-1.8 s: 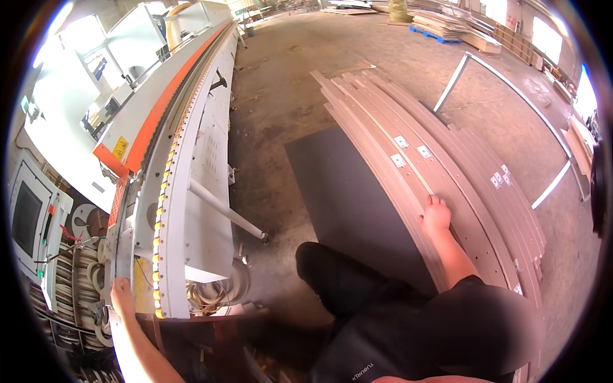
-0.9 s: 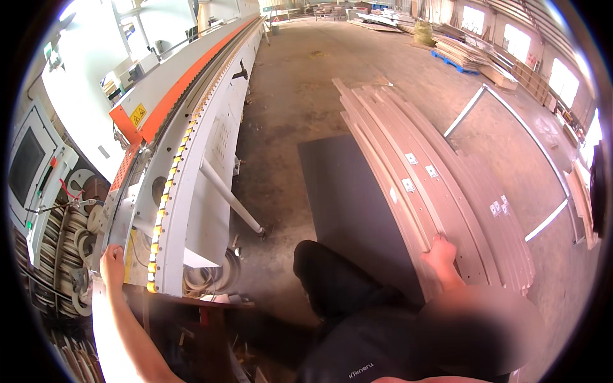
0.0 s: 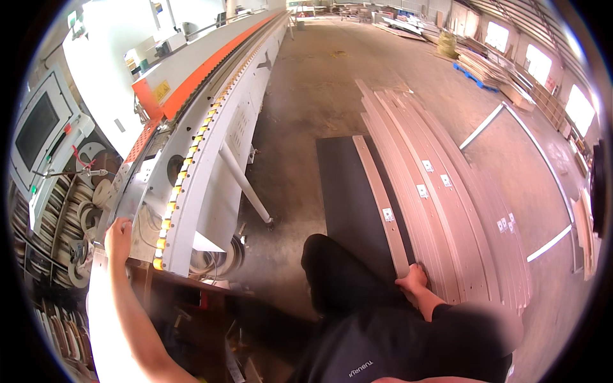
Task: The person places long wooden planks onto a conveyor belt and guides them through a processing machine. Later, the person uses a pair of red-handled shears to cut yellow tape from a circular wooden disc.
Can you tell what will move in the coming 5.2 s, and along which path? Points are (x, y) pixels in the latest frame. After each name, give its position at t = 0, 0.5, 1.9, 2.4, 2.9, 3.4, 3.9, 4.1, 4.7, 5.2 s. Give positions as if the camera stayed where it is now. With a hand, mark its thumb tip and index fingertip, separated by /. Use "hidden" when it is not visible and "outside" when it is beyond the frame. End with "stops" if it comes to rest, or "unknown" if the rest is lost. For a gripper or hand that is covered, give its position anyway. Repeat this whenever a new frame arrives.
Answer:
long brown wooden plank: (402, 268) (439, 192) (571, 108) (448, 161) (338, 231) (233, 257) (112, 284) (103, 286) (106, 246) (108, 245)
left hand: (127, 225)/(125, 222) (127, 225)/(125, 223) (130, 225)/(128, 220) (159, 203)/(140, 177) (247, 312)/(238, 263) (231, 298)/(214, 265) (118, 306)/(111, 293) (112, 304)/(105, 294) (116, 229)/(116, 228) (123, 205)/(121, 209)
right hand: (398, 281)/(413, 268) (435, 207)/(451, 184) unknown

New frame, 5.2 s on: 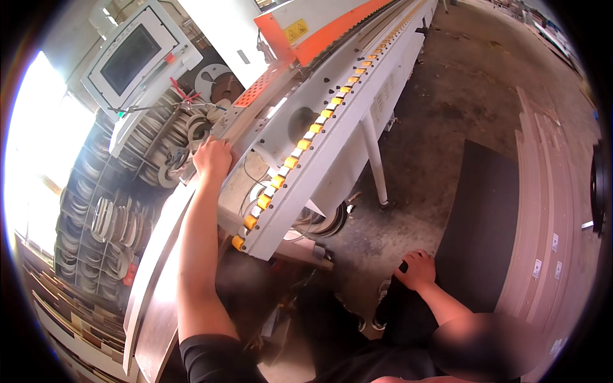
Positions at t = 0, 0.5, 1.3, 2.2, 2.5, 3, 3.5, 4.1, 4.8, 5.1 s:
long brown wooden plank: (196, 182) (202, 173) (170, 220) (180, 208) (191, 190) (212, 161) (242, 122) (264, 101) (283, 78) (283, 78)
left hand: (227, 146)/(224, 148) (234, 140)/(220, 134) (161, 258)/(156, 256) (148, 290)/(144, 290) (151, 280)/(149, 274) (164, 251)/(163, 245) (183, 212)/(181, 209) (211, 167)/(210, 164) (224, 142)/(220, 144) (224, 155)/(219, 158)
right hand: (397, 270)/(405, 260) (402, 264)/(409, 257) (404, 263)/(409, 254) (402, 266)/(408, 256) (404, 265)/(409, 256) (404, 267)/(410, 258) (404, 268)/(409, 259) (402, 269)/(407, 260) (402, 265)/(408, 257) (448, 276)/(456, 267)

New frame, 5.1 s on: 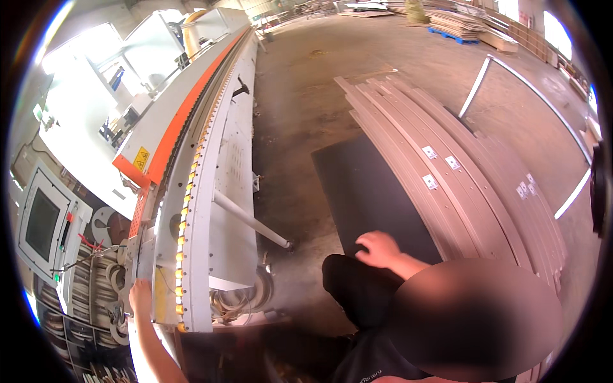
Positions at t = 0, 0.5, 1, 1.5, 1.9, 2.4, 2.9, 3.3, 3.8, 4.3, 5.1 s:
long brown wooden plank: (469, 206) (474, 207) (476, 222) (532, 133) hidden (561, 127) (427, 147) (318, 305) (268, 334) (179, 348) (139, 316)
left hand: (144, 281)/(143, 286) (145, 291)/(145, 299) (148, 292)/(147, 299) (145, 297)/(140, 292) (146, 296)/(142, 294) (148, 295)/(145, 296) (161, 280)/(141, 268) (270, 330)/(251, 295) outside/(221, 360) (189, 366)/(174, 352) (149, 302)/(145, 298)
right hand: (361, 253)/(362, 243) (464, 219)/(477, 203) (474, 234)/(486, 216) (535, 150)/(541, 122) unknown

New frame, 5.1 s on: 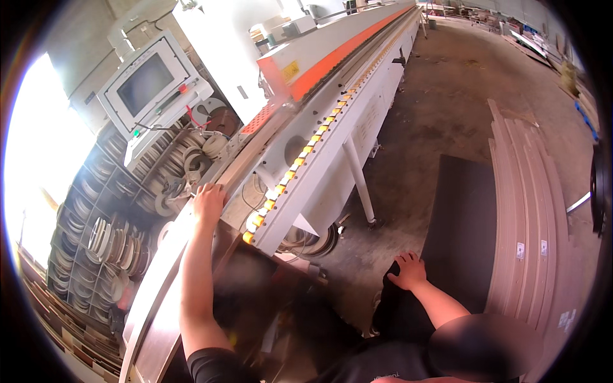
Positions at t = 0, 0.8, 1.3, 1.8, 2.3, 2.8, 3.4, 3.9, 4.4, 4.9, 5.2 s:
long brown wooden plank: (204, 204) (207, 194) (210, 189) (201, 205) (185, 223) (190, 219) (198, 209) (221, 178) (246, 149) (267, 126) (277, 116)
left hand: (223, 197)/(220, 192) (231, 169)/(228, 170) (238, 163)/(232, 159) (205, 207)/(201, 202) (147, 309)/(143, 307) (142, 321)/(140, 320) (155, 293)/(153, 291) (172, 260)/(170, 259) (194, 223)/(191, 225) (219, 188)/(215, 191) (229, 178)/(228, 176)

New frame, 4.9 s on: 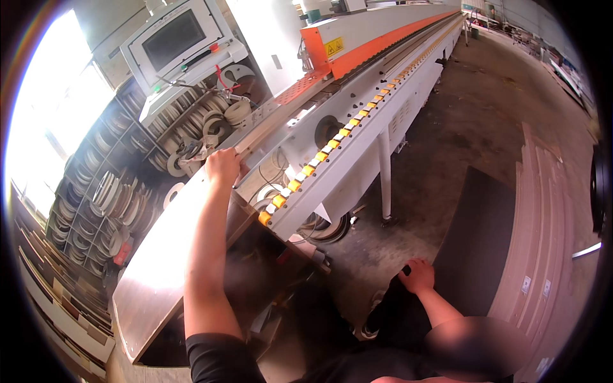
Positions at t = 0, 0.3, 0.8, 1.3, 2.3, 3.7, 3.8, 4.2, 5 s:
long brown wooden plank: (302, 100) (314, 90) (323, 87) (323, 87) hidden hidden hidden hidden hidden
long brown wooden plank: (536, 321) (536, 321) (536, 321) (526, 350) hidden hidden hidden (476, 331) (206, 273)
left hand: (238, 157)/(233, 160) (251, 148)/(250, 145) (247, 149)/(245, 153) (245, 155)/(242, 157) (247, 157)/(246, 158) (262, 159)/(261, 157) (261, 155)/(259, 153) (335, 262)/(331, 218) (245, 272)/(238, 242)
right hand: (402, 272)/(407, 265) (402, 270)/(408, 265) (402, 272)/(408, 265) (512, 321)/(525, 319) unknown

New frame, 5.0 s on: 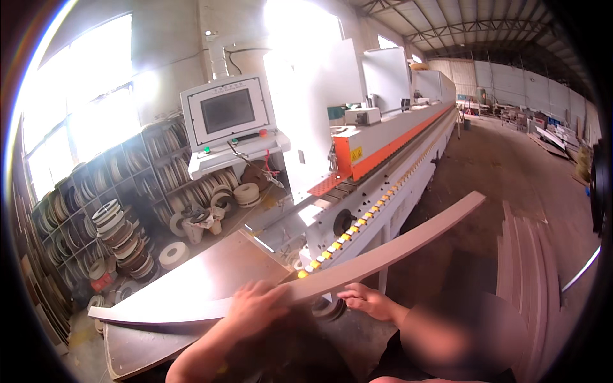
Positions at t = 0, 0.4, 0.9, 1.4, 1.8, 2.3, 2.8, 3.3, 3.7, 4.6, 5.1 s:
long brown wooden plank: (283, 293) (211, 283) (224, 268) (247, 242) (244, 244) (241, 246) (243, 239) (255, 232) (262, 228) (222, 252) (226, 250)
left hand: (285, 312)/(285, 287) (204, 298)/(202, 283) (255, 270)/(252, 256) (285, 233)/(269, 216) (287, 234)/(272, 218) (282, 233)/(269, 218) (282, 226)/(265, 214) (302, 211)/(287, 203) (303, 212)/(293, 205) (179, 289)/(174, 283) (136, 315)/(132, 313)
right hand: (348, 302)/(343, 291) (387, 323)/(396, 311) (385, 347)/(390, 334) (386, 344)/(389, 336) (389, 341)/(391, 336) (393, 342)/(394, 336) (387, 342)/(390, 336) (391, 341)/(393, 336) stops

